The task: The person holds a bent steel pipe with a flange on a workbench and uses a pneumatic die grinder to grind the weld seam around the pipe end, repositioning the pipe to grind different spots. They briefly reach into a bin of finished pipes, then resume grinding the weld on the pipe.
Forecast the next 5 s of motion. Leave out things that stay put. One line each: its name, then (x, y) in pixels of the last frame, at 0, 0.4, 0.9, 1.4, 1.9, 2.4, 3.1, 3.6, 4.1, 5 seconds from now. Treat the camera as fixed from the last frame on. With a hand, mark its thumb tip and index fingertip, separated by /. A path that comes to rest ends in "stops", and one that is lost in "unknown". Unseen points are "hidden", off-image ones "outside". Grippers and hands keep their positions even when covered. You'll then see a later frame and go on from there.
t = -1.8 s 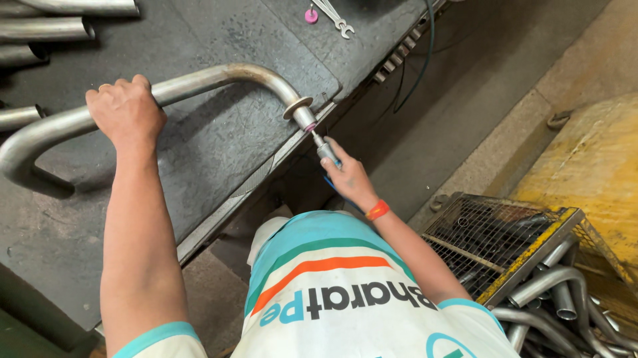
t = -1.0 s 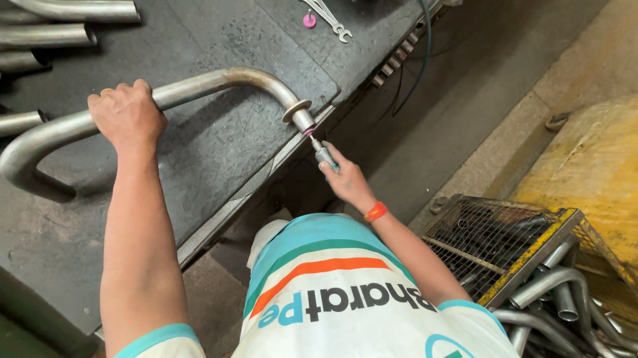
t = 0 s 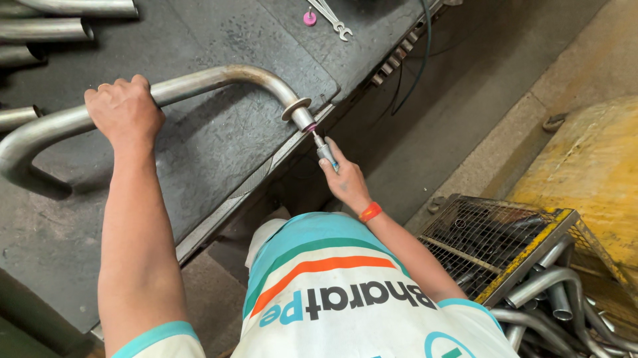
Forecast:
pneumatic die grinder: (326, 154) (322, 165) (327, 152) (317, 161) (331, 150) (328, 151) (331, 149) (323, 157) (327, 157) (319, 137)
right hand: (323, 159)/(328, 136) (320, 174)/(321, 145) (325, 159)/(329, 132) (316, 168)/(317, 142) (326, 157)/(330, 135) (326, 158)/(330, 132) (328, 157)/(332, 133) (322, 162)/(325, 136) (325, 164)/(330, 144) (315, 138)/(315, 138)

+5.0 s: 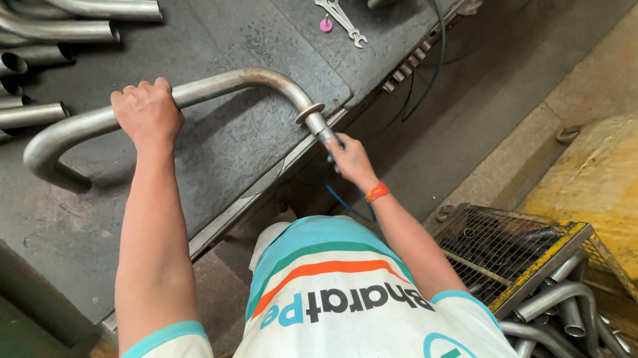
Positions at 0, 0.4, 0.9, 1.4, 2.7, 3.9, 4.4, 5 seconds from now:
pneumatic die grinder: (330, 141) (330, 141) (327, 141) (317, 140) (317, 139) (329, 139) stops
left hand: (158, 104)/(160, 104) (158, 103)/(161, 104) (155, 99)/(158, 102) (146, 102)/(144, 104) (144, 102)/(143, 103) (160, 104)/(161, 104) stops
right hand: (326, 142)/(326, 142) (325, 141)/(326, 139) (323, 142)/(327, 135) (317, 135)/(312, 141) (316, 138)/(314, 141) (324, 145)/(332, 128) (326, 143)/(332, 129) (326, 142)/(329, 139)

